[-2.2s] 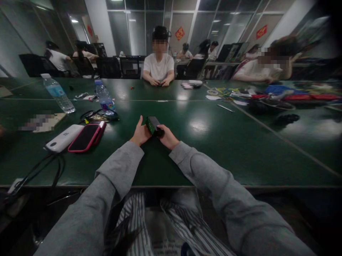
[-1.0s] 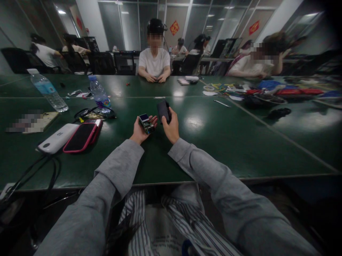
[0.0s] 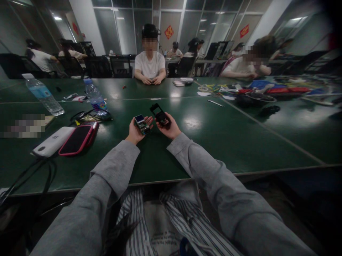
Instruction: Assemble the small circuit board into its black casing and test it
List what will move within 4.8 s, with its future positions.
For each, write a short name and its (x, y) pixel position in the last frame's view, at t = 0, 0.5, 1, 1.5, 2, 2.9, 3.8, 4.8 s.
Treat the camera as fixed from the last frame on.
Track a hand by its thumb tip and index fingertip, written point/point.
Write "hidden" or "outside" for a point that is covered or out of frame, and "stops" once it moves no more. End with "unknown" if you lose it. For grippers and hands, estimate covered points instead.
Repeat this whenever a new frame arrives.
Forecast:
small green circuit board: (142, 124) (143, 125) (144, 124) (145, 125) (146, 125) (156, 119) stops
black plastic casing: (160, 116) (157, 119) (155, 120) (151, 121) (152, 120) (157, 121) stops
left hand: (136, 117)/(147, 116) (137, 117)/(147, 116) (136, 117)/(146, 117) (138, 115)/(149, 116) (138, 115)/(151, 116) (152, 116)/(153, 118) (160, 124)/(154, 116) (161, 126)/(155, 119)
right hand: (165, 112)/(159, 115) (161, 113)/(157, 116) (157, 116)/(157, 119) (154, 120)/(153, 118) (154, 118)/(155, 117) (161, 118)/(158, 119) stops

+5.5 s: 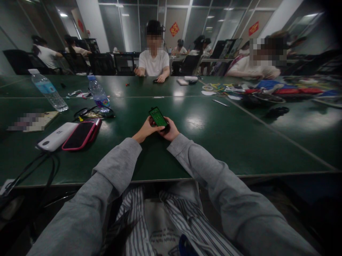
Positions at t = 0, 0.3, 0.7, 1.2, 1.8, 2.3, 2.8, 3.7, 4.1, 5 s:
small green circuit board: (158, 118) (158, 118) (159, 119) (159, 118) (159, 119) (158, 119) (154, 116) (147, 122) (148, 122) (145, 124)
black plastic casing: (159, 121) (159, 121) (159, 120) (160, 120) (160, 120) (159, 120) (157, 115) (157, 111) (161, 111) (151, 120)
left hand: (165, 128)/(159, 117) (164, 130)/(159, 117) (161, 126)/(159, 117) (161, 128)/(159, 118) (161, 129)/(159, 118) (160, 122)/(159, 117) (145, 109)/(155, 115) (139, 111)/(151, 116) stops
right hand: (163, 117)/(159, 118) (162, 117)/(158, 117) (163, 117)/(159, 117) (163, 117)/(159, 117) (163, 118)/(158, 117) (162, 116)/(159, 117) (160, 114)/(161, 115) (156, 117)/(160, 106) (159, 115)/(165, 106) (150, 126)/(152, 114)

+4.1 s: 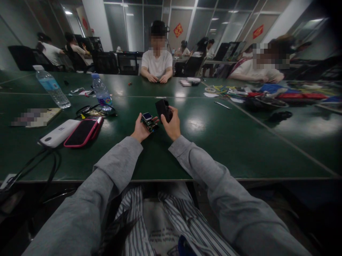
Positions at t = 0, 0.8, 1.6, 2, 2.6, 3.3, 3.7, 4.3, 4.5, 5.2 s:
small green circuit board: (150, 122) (147, 123) (151, 122) (153, 122) (165, 116) (163, 117) (162, 120) (159, 122) (154, 123) (151, 124)
black plastic casing: (164, 111) (153, 119) (152, 121) (159, 121) (166, 118) (164, 120) (162, 120) (160, 123) (158, 123) (150, 125)
left hand: (142, 111)/(153, 116) (142, 113)/(153, 116) (145, 111)/(157, 115) (149, 110)/(159, 113) (156, 113)/(161, 117) (162, 121)/(159, 116) (162, 121)/(158, 117) (158, 118)/(158, 117) (151, 112)/(158, 116) (142, 113)/(155, 115)
right hand: (162, 115)/(167, 106) (152, 125)/(154, 114) (151, 126)/(153, 115) (161, 115)/(160, 117) (170, 115)/(166, 117) (167, 114)/(164, 118) (165, 115)/(162, 119) (161, 116)/(161, 118) (158, 118)/(158, 118) (149, 130)/(150, 117)

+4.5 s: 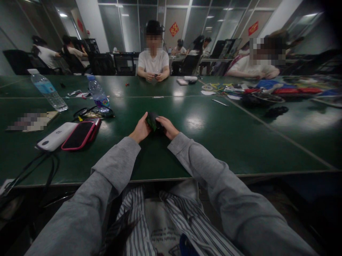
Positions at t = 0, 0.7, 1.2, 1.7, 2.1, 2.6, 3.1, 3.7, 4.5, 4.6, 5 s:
small green circuit board: (151, 123) (148, 124) (146, 124) (146, 125) (146, 125) (147, 124) (147, 125) (144, 126) (145, 122) stops
black plastic casing: (155, 122) (147, 125) (161, 109) (160, 116) (159, 118) (158, 119) (160, 118) (150, 118) (145, 123) (145, 122) (151, 119)
left hand: (148, 112)/(155, 116) (139, 113)/(152, 115) (139, 114)/(149, 114) (142, 115)/(149, 114) (143, 115)/(149, 115) (142, 115)/(149, 114) (142, 114)/(148, 114) (141, 114)/(150, 114) (137, 114)/(149, 114) (136, 113)/(149, 114) (138, 110)/(149, 113)
right hand: (156, 118)/(155, 117) (147, 130)/(147, 117) (159, 115)/(165, 102) (160, 121)/(162, 110) (159, 123)/(160, 113) (158, 124)/(160, 115) (160, 120)/(162, 112) (152, 120)/(154, 113) (147, 128)/(147, 118) (147, 128)/(148, 118) (149, 124)/(154, 116)

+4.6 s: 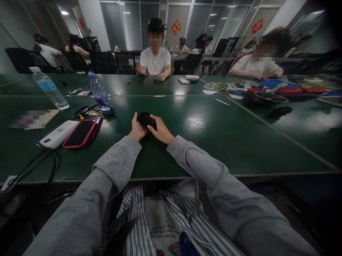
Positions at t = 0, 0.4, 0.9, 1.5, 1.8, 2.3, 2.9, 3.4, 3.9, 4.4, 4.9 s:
small green circuit board: (147, 121) (147, 119) (154, 117) (151, 120) (151, 120) (150, 119) (153, 119) (144, 120) (147, 121) stops
black plastic casing: (146, 121) (153, 118) (154, 117) (150, 119) (150, 119) (151, 119) (157, 118) (151, 119) (164, 110) (161, 111) (159, 115)
left hand: (137, 112)/(150, 113) (139, 109)/(151, 111) (152, 114)/(150, 112) (150, 113)/(147, 114) (150, 113)/(147, 113) (149, 111)/(148, 111) (146, 109)/(154, 114) (143, 111)/(153, 113) stops
right hand: (148, 127)/(149, 117) (150, 123)/(155, 114) (156, 118)/(155, 118) (153, 122)/(153, 117) (153, 123)/(153, 117) (156, 113)/(151, 118) (157, 116)/(157, 113) (150, 124)/(153, 109) (162, 114)/(168, 102) (160, 114)/(164, 106) (162, 111)/(160, 110)

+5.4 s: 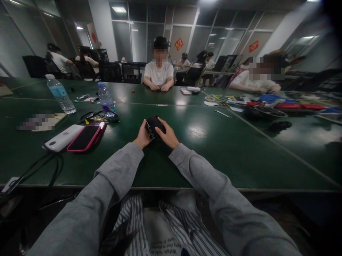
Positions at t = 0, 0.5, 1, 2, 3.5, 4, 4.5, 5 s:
small green circuit board: (150, 130) (151, 129) (152, 129) (159, 126) (157, 127) (154, 127) (150, 127) (150, 127)
black plastic casing: (157, 126) (157, 124) (157, 126) (161, 128) (161, 126) (153, 129) (167, 124) (162, 125)
left hand: (146, 119)/(155, 122) (147, 119)/(157, 121) (148, 117)/(160, 120) (162, 128)/(157, 122) (148, 117)/(157, 123) (146, 118)/(158, 123) (143, 119)/(153, 121) (143, 120)/(153, 122)
right hand: (156, 127)/(157, 117) (157, 126)/(158, 116) (158, 126)/(159, 119) (164, 123)/(161, 125) (162, 124)/(162, 125) (151, 134)/(153, 123) (169, 121)/(167, 123) (165, 123)/(163, 124)

